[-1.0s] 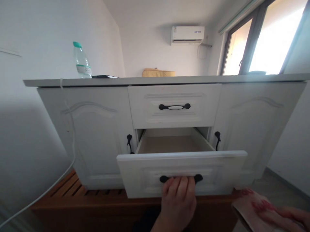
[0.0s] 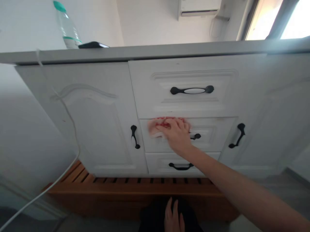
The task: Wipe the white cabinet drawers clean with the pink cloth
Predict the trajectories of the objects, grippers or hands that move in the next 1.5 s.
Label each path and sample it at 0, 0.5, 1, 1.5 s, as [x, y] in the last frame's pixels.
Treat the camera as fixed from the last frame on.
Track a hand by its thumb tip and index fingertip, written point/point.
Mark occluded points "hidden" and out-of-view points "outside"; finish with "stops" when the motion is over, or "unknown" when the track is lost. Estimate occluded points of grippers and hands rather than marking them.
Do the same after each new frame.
pink patterned cloth: [162, 126] [174, 127] [203, 141] [149, 142]
right hand: [167, 131]/[157, 128] [173, 135]/[167, 135] [214, 145]/[202, 139] [150, 147]/[140, 144]

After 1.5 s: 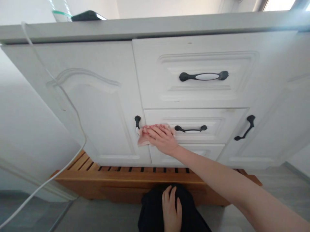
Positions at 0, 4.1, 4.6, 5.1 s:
pink patterned cloth: [153, 133] [156, 201] hidden hidden
white drawer with black handle: [183, 157] hidden [201, 223] [201, 219]
right hand: [155, 139]/[144, 136] [166, 196]/[157, 197] unknown

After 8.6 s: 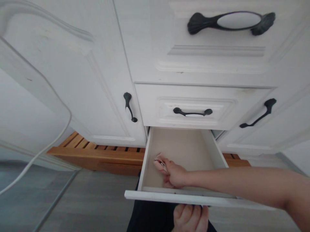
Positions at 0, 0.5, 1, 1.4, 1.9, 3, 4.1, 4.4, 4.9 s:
pink patterned cloth: [161, 165] [151, 169] [167, 184] [193, 207] hidden [173, 133] [203, 152] [157, 131] [154, 146]
white drawer with black handle: [193, 201] [190, 201] [187, 199] [184, 199] [188, 182] [183, 140] stops
left hand: [201, 209]/[206, 208] [202, 209]/[206, 206] [199, 211]/[206, 208] [199, 212]/[206, 209] [200, 198]/[203, 187] [163, 186]/[169, 171] [164, 185]/[168, 171] [163, 183]/[168, 171] [162, 182]/[166, 170]
right hand: [167, 184]/[162, 161] [146, 170]/[146, 161] unknown

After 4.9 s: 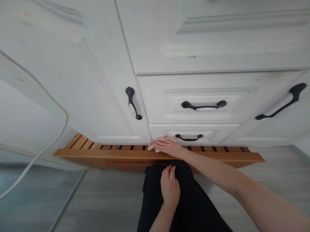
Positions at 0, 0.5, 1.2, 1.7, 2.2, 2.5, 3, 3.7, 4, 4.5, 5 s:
pink patterned cloth: [161, 143] [211, 146] [258, 204] [255, 217] [259, 226] [247, 215] [270, 216] outside [289, 228] [273, 216] [272, 213]
left hand: [171, 179]/[175, 167] [173, 179]/[177, 167] outside/[255, 206] [242, 207]/[239, 202] [241, 204]/[244, 201] [244, 199]/[231, 187] [240, 192]/[240, 175] outside/[303, 218] [283, 229]/outside [295, 225]/outside [277, 217]/[293, 226]
right hand: [164, 148]/[154, 145] [213, 151]/[203, 147] [282, 202]/[248, 191] [277, 217]/[261, 204] outside/[281, 198] outside/[260, 212] outside/[308, 227] outside/[304, 191] outside/[299, 194] [293, 190]/[278, 188] [303, 201]/[279, 186]

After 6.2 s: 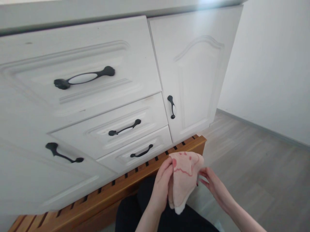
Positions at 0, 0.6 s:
pink patterned cloth: [185, 178] [183, 184]
left hand: [172, 165]/[175, 158] [174, 195]/[164, 170]
right hand: [206, 168]/[199, 173] [194, 178]/[187, 170]

